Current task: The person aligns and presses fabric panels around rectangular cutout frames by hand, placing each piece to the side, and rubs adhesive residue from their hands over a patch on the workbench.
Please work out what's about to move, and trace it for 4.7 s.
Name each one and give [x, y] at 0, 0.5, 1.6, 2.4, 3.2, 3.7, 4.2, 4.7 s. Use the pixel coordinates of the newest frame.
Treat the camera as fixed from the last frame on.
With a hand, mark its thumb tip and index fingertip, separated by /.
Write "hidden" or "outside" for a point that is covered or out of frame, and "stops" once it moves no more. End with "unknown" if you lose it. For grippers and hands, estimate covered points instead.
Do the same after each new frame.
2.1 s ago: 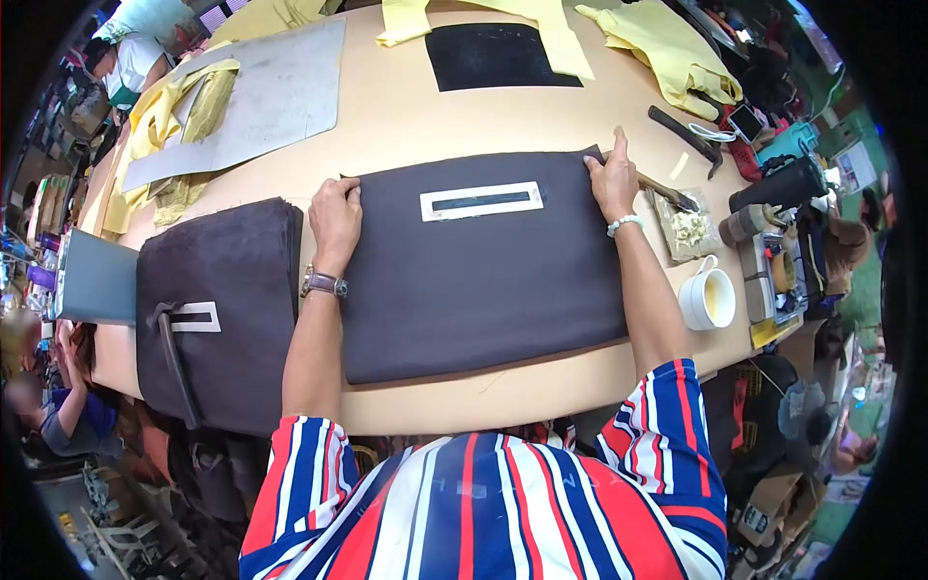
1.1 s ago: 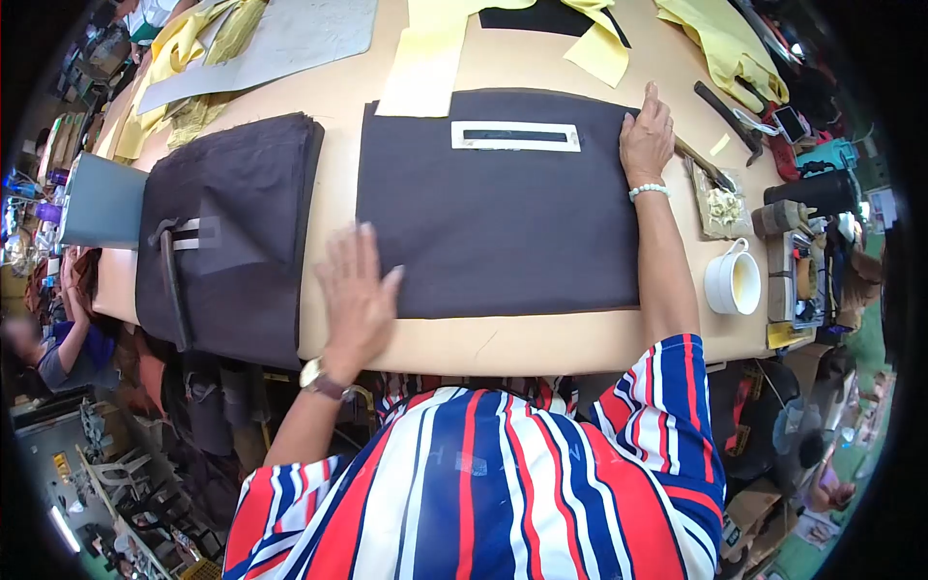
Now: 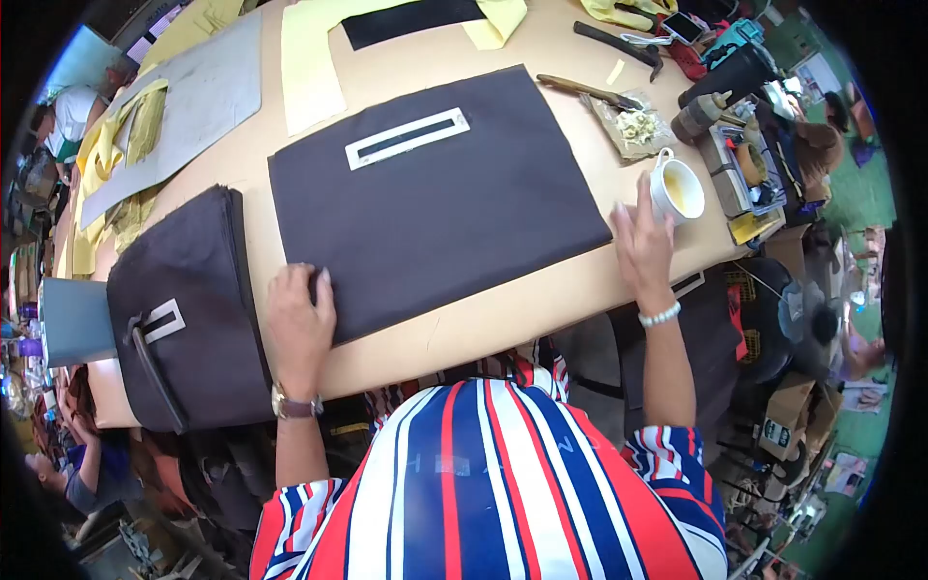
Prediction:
dark brown fabric panel with rectangular frame: [435, 206] [426, 193] [704, 365] [681, 367] [698, 352] stops
dark brown fabric panel with rectangular frame: [191, 312] [191, 312] [191, 312] [191, 312] [191, 312] [191, 312] [186, 322] [193, 331]
left hand: [323, 277]/[304, 263] [305, 197]/[267, 191] [653, 357]/[681, 349] [632, 353]/[639, 350] [655, 351]/[658, 323] [286, 259]/[271, 234] [219, 299]/[194, 301] [153, 365]/[138, 368]
right hand: [614, 209]/[649, 176] [539, 115]/[586, 84] [756, 386]/[768, 377] [729, 301]/[743, 283] [766, 291]/[788, 298] [528, 145]/[557, 93] [204, 269]/[202, 207] [210, 304]/[181, 244]

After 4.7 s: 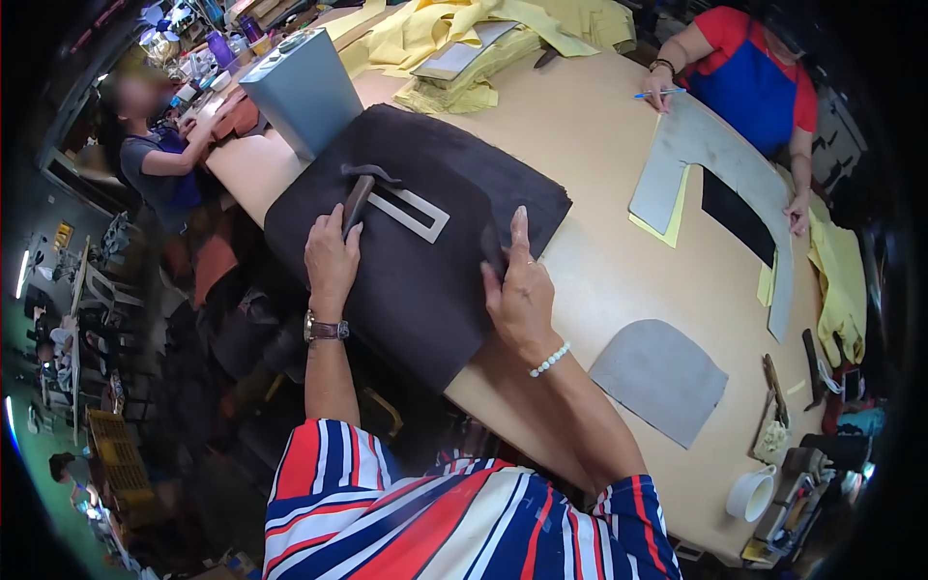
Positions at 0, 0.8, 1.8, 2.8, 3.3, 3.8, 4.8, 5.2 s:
dark brown fabric panel with rectangular frame: [420, 246] [572, 333] [611, 401] [603, 419] [598, 416] [606, 398] [598, 411] [598, 411]
dark-handled hammer: [352, 206] [371, 197] [355, 229] stops
left hand: [357, 224]/[338, 205] [427, 169]/[406, 148] [618, 279]/[591, 274] [556, 372]/[574, 350] unknown
right hand: [489, 270]/[532, 212] [730, 370]/[758, 359] [732, 417]/[758, 420] [723, 436]/[764, 434] [721, 436]/[762, 431] [725, 434]/[766, 432] [762, 503]/[767, 504] [741, 498]/[752, 468]

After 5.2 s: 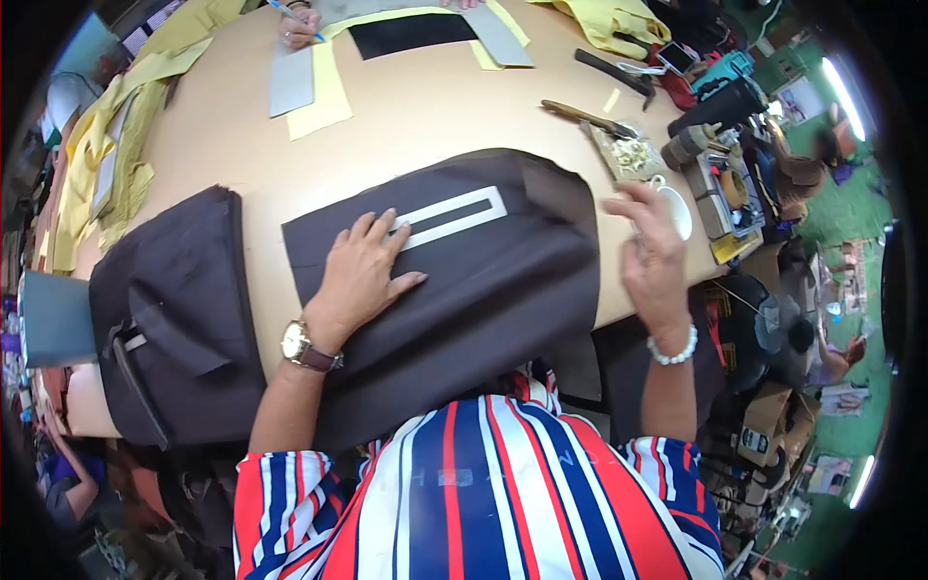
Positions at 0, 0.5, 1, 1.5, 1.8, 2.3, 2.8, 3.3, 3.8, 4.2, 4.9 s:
dark brown fabric panel with rectangular frame: [442, 297] [442, 297] [442, 297] [442, 297] [442, 297] [442, 297] [443, 289] [440, 299] [449, 292] [454, 290] [381, 37]
left hand: [418, 275]/[404, 227] [419, 280]/[399, 226] [363, 299]/[311, 251] unknown
right hand: [633, 241]/[609, 206] [516, 222]/[493, 192] [514, 218]/[499, 178] [496, 232]/[475, 192] [442, 250]/[423, 207] [417, 263]/[374, 237] [550, 251]/[519, 223] [422, 261]/[392, 238] [581, 250]/[608, 216] [591, 289]/[619, 255] outside

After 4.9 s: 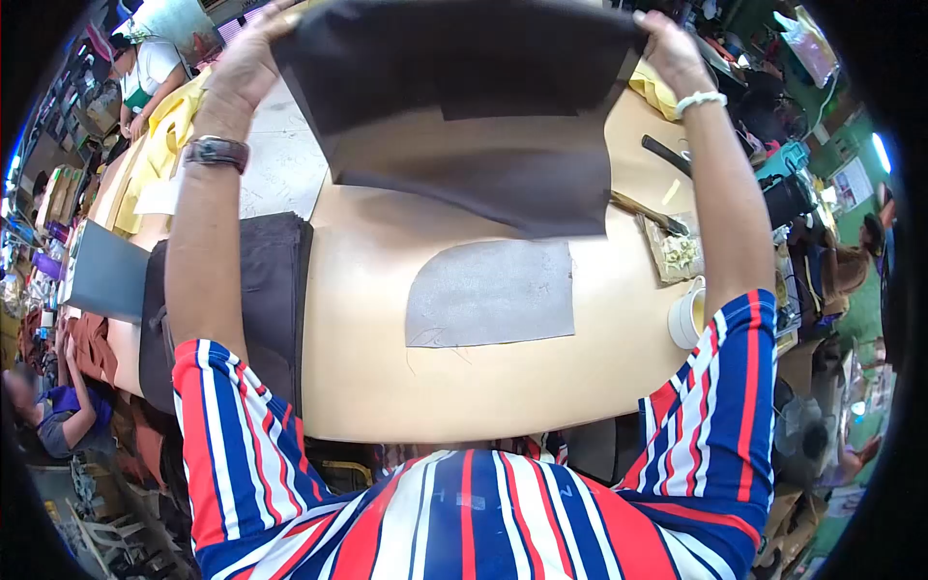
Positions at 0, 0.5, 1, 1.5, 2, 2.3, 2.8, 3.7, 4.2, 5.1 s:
dark brown fabric panel with rectangular frame: [464, 101] [477, 191] [484, 344] [480, 317] [484, 286] [481, 281] [478, 280] [458, 285] [476, 291] [492, 290]
left hand: [295, 18]/outside [313, 255]/[317, 227] [369, 381]/[367, 345] [365, 246]/[372, 228] [370, 196]/[363, 180] [367, 195]/[357, 178] [364, 193]/[355, 178] [554, 322]/[553, 273] [397, 364]/[381, 310] [368, 266]/[335, 257]
right hand: [637, 12]/[632, 12] [652, 209]/[672, 172] [622, 337]/[655, 299] [607, 243]/[646, 220] [599, 204]/[635, 178] [589, 191]/[623, 168] [586, 189]/[621, 166] [584, 185]/[610, 159] [512, 245]/[520, 209] [598, 249]/[653, 225]

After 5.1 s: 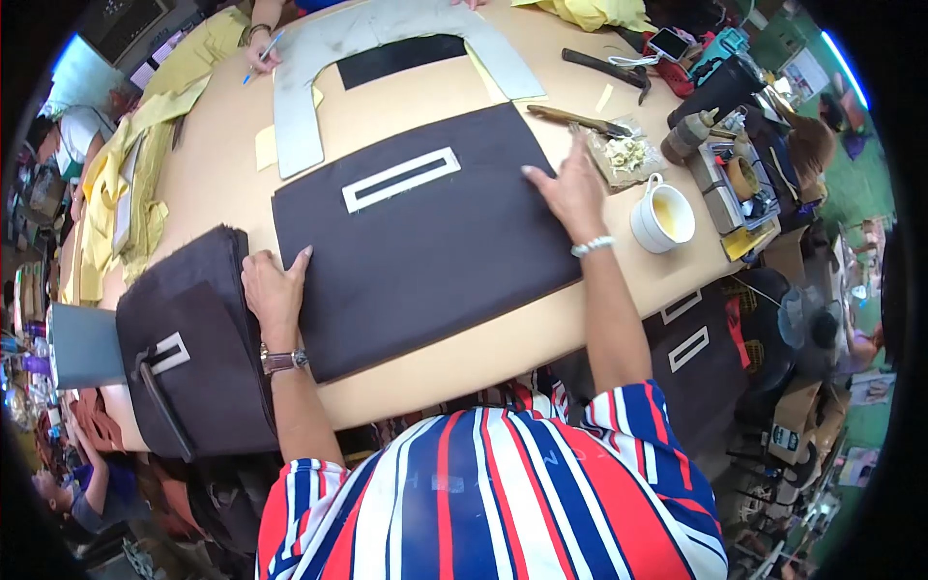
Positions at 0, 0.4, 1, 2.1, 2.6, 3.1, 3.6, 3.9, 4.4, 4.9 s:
dark brown fabric panel with rectangular frame: [423, 239] [419, 235] [495, 163] [697, 421] [692, 405] [700, 406] stops
dark brown fabric panel with rectangular frame: [191, 348] [191, 348] [191, 348] [191, 348] [191, 348] [191, 348] [191, 348] [191, 348] [170, 375] [225, 374]
dark-handled hammer: [160, 403] [160, 403] [160, 403] [160, 403] [160, 403] [160, 403] [160, 403] [160, 403] [152, 391] [136, 400]
left hand: [302, 252]/[270, 254] [303, 240]/[267, 226] [283, 205]/[289, 168] [652, 421]/[661, 423] [641, 408]/[655, 403] [630, 414]/[632, 396] [458, 268]/[450, 234] [214, 353]/[183, 351] [167, 404]/[146, 401] [148, 406]/[132, 407]
right hand: [532, 169]/[586, 131] [529, 156]/[559, 117] [589, 122]/[637, 88] [758, 385]/[767, 367] [735, 356]/[753, 337] [748, 339]/[765, 352] [580, 212]/[618, 168] [259, 299]/[237, 243] [210, 375]/[193, 294] [289, 273]/[300, 209]

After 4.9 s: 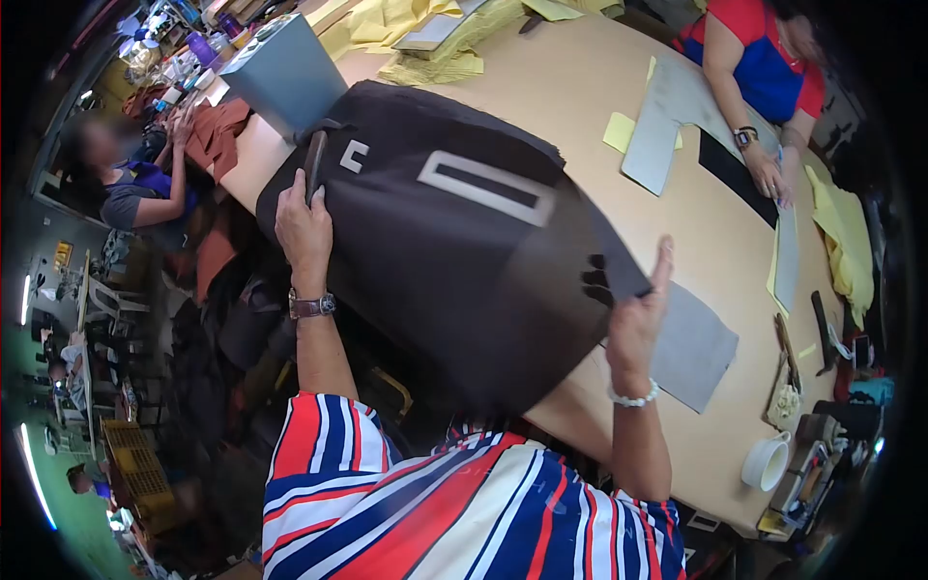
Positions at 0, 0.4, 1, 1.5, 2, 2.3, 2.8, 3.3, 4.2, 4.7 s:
dark brown fabric panel with rectangular frame: [457, 261] [559, 305] [609, 363] [610, 407] [613, 377] [616, 378] [609, 372] stops
dark-handled hammer: [312, 171] [344, 168] [356, 197] stops
left hand: [319, 189]/[299, 170] [356, 178]/[338, 158] [617, 255]/[599, 240] [582, 333]/[589, 289] [611, 315]/[590, 272] [610, 327]/[592, 270] stops
right hand: [618, 270]/[663, 240] [720, 326]/[752, 309] [719, 414]/[750, 397] [727, 444]/[765, 427] [743, 390]/[783, 383] [742, 394]/[786, 387] [728, 462]/[763, 483] [765, 459]/[770, 466] [703, 395]/[708, 355] [695, 390]/[717, 364]

